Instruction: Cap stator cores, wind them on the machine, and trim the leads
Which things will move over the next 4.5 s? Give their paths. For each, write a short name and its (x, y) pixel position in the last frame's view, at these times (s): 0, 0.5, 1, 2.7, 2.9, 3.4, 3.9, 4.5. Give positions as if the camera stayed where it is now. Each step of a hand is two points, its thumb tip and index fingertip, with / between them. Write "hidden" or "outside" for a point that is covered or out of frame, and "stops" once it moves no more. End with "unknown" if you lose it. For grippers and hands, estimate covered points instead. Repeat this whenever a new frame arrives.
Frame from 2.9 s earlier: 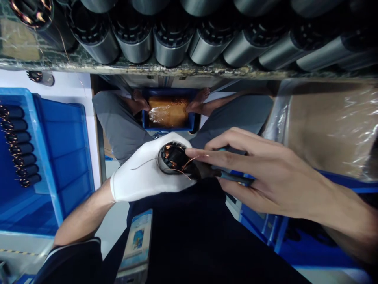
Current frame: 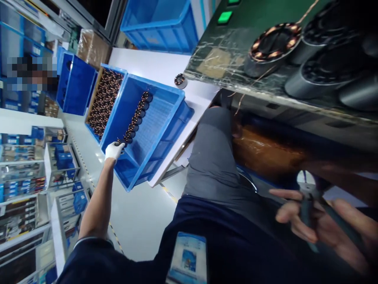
teal-handled wire cutters: hidden hidden (275, 204) outside outside outside outside outside
copper-wound stator: (119, 144) (118, 150) (123, 144) (142, 146) stops
copper-wound stator: (273, 49) (273, 49) (273, 49) (291, 210) (300, 191) (332, 205) (335, 225) (320, 211)
left hand: (127, 143)/(124, 144) (124, 148)/(120, 148) (129, 143)/(124, 144) (324, 231)/(367, 208) (328, 203)/(359, 184) (297, 226)/(354, 198) outside (348, 249)/(351, 221)

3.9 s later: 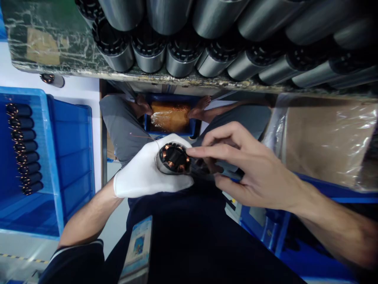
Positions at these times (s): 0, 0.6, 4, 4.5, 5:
teal-handled wire cutters: (211, 166) (209, 163) hidden (315, 152) (215, 164)
copper-wound stator: (173, 159) (172, 153) hidden hidden (40, 193)
left hand: (193, 184)/(193, 158) (186, 166)/(179, 151) outside unknown

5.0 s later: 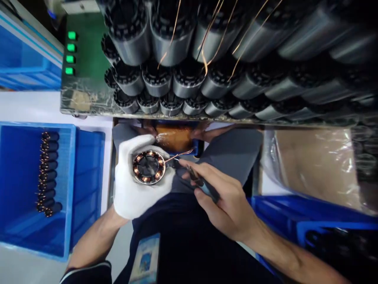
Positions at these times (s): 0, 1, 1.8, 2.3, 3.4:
teal-handled wire cutters: (201, 181) (180, 158) (198, 171) (210, 188) (209, 176)
copper-wound stator: (149, 167) (156, 163) (171, 174) (175, 175) (185, 175)
left hand: (172, 160)/(156, 137) (167, 164)/(161, 154) (188, 200)/(188, 178) (193, 194)/(187, 178) (191, 184)/(185, 174)
right hand: (196, 187)/(178, 162) (171, 164)/(167, 164) (184, 189)/(173, 167) (216, 183)/(185, 169) (213, 177)/(186, 160)

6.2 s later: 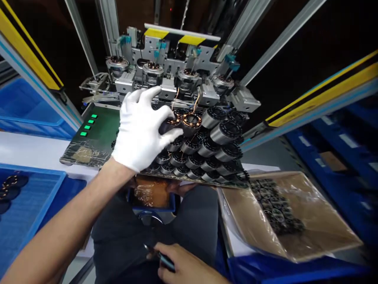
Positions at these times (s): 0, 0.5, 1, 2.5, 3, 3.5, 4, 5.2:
teal-handled wire cutters: (161, 257) (168, 226) (168, 225) (180, 225) (188, 233) (183, 227) (182, 228) (167, 234)
copper-wound stator: (172, 123) (142, 191) hidden (160, 225) (163, 223) (163, 218) (167, 220) (163, 256)
left hand: (178, 129)/(167, 117) (149, 195)/(141, 182) unknown
right hand: (162, 278)/(148, 262) (167, 237)/(157, 227) (163, 232)/(152, 215) (163, 248)/(161, 221) (192, 230)/(169, 213) (185, 225)/(166, 210) (186, 226)/(166, 210) (162, 255)/(163, 257)

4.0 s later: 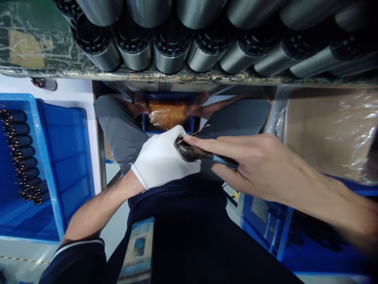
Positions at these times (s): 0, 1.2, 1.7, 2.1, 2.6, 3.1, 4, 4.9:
teal-handled wire cutters: (211, 156) (189, 166) (182, 167) (178, 167) (175, 168) (198, 155) (195, 160) (216, 151)
copper-wound stator: (187, 148) (181, 185) (2, 195) (28, 188) hidden hidden hidden hidden
copper-wound stator: hidden hidden hidden hidden hidden hidden (155, 158) (173, 162)
left hand: (195, 159)/(183, 148) (179, 197)/(182, 193) (16, 182)/(6, 185) (37, 185)/(25, 189) unknown
right hand: (217, 154)/(186, 136) (181, 193)/(181, 185) unknown

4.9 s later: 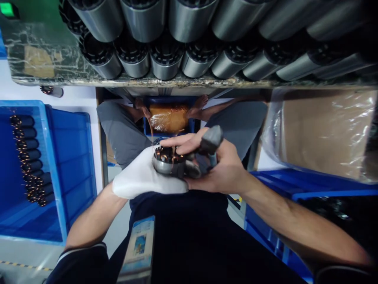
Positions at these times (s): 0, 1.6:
teal-handled wire cutters: (208, 150) (209, 163)
copper-wound stator: (169, 161) (181, 159)
left hand: (182, 188)/(191, 165) (189, 170)/(183, 160)
right hand: (174, 181)/(176, 155) (213, 163)/(180, 144)

